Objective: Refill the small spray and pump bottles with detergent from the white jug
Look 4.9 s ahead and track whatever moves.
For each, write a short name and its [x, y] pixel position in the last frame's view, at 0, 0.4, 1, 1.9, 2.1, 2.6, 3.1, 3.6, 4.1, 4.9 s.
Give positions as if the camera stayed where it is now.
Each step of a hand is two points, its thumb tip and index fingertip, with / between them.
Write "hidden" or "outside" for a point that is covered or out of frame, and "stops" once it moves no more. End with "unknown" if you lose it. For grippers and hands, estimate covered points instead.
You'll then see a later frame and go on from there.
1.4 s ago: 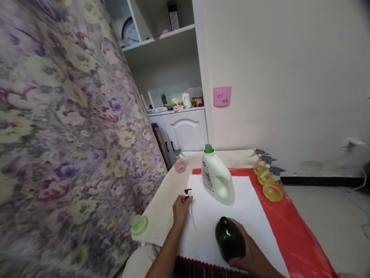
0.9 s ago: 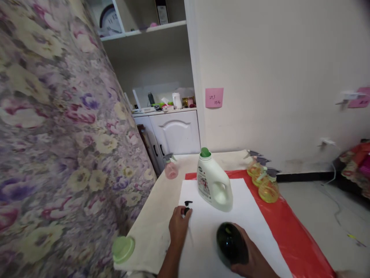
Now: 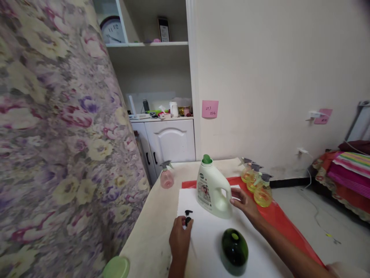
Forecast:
white detergent jug with green spout: [213, 189] [214, 190] [217, 185] [311, 239] [320, 249] [338, 261] [337, 268] [336, 265] [339, 265] [340, 264]
left hand: [189, 221]/[187, 221] [189, 222]/[187, 221] [189, 222]/[187, 220] [187, 217]/[188, 215] [203, 218]/[205, 216] [243, 239]/[242, 225] [240, 239]/[241, 229] [241, 239]/[243, 232] stops
right hand: [231, 199]/[231, 191] [219, 191]/[223, 194] [220, 184]/[225, 185] [311, 229]/[307, 221] [317, 244]/[320, 236] [325, 261]/[292, 222] [320, 265]/[286, 225] [315, 261]/[283, 226] [316, 258]/[286, 229] [314, 254]/[281, 223]

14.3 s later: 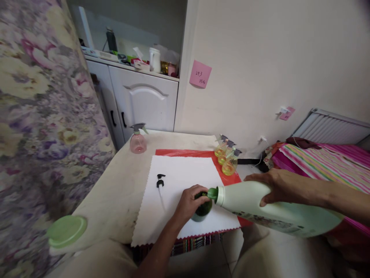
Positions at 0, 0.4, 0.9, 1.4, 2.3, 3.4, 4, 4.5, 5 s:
white detergent jug with green spout: [274, 208] [274, 208] [275, 208] [275, 208] [275, 211] [268, 215] [205, 158] [187, 155] [188, 154]
left hand: [210, 198]/[212, 194] [210, 199]/[212, 195] [209, 198]/[212, 194] [209, 198]/[211, 195] [209, 198]/[212, 194] [208, 197]/[211, 192] [205, 204]/[209, 194] [206, 208]/[208, 194] [205, 207]/[205, 188]
right hand: [264, 203]/[248, 186] [264, 203]/[247, 185] [265, 203]/[248, 187] [265, 202]/[245, 185] [263, 205]/[247, 188] [265, 207]/[252, 183] [214, 158]/[219, 145] [194, 156]/[198, 147] [214, 183]/[212, 169]

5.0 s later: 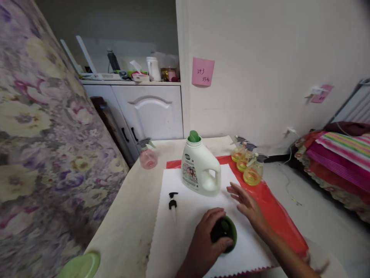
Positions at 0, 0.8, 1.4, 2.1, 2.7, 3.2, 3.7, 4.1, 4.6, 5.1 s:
dark green round bottle: [224, 234] [216, 229] [215, 230] [214, 228] [213, 228] [216, 228] stops
black pump head with tube: [172, 204] [172, 204] [172, 204] [170, 205] [205, 207] [213, 212] [219, 214] [217, 215] stops
left hand: [229, 241]/[226, 214] [194, 209]/[200, 201] [167, 208]/[166, 208] [174, 202]/[171, 216] [217, 214]/[203, 206] [223, 218]/[212, 214] [226, 220]/[218, 216] [222, 221]/[216, 217] [223, 222]/[214, 214] [222, 224]/[215, 214]
right hand: [236, 205]/[231, 184] [214, 252]/[221, 209] [212, 251]/[219, 209] [212, 252]/[218, 208] [210, 253]/[218, 207] [212, 253]/[218, 207] stops

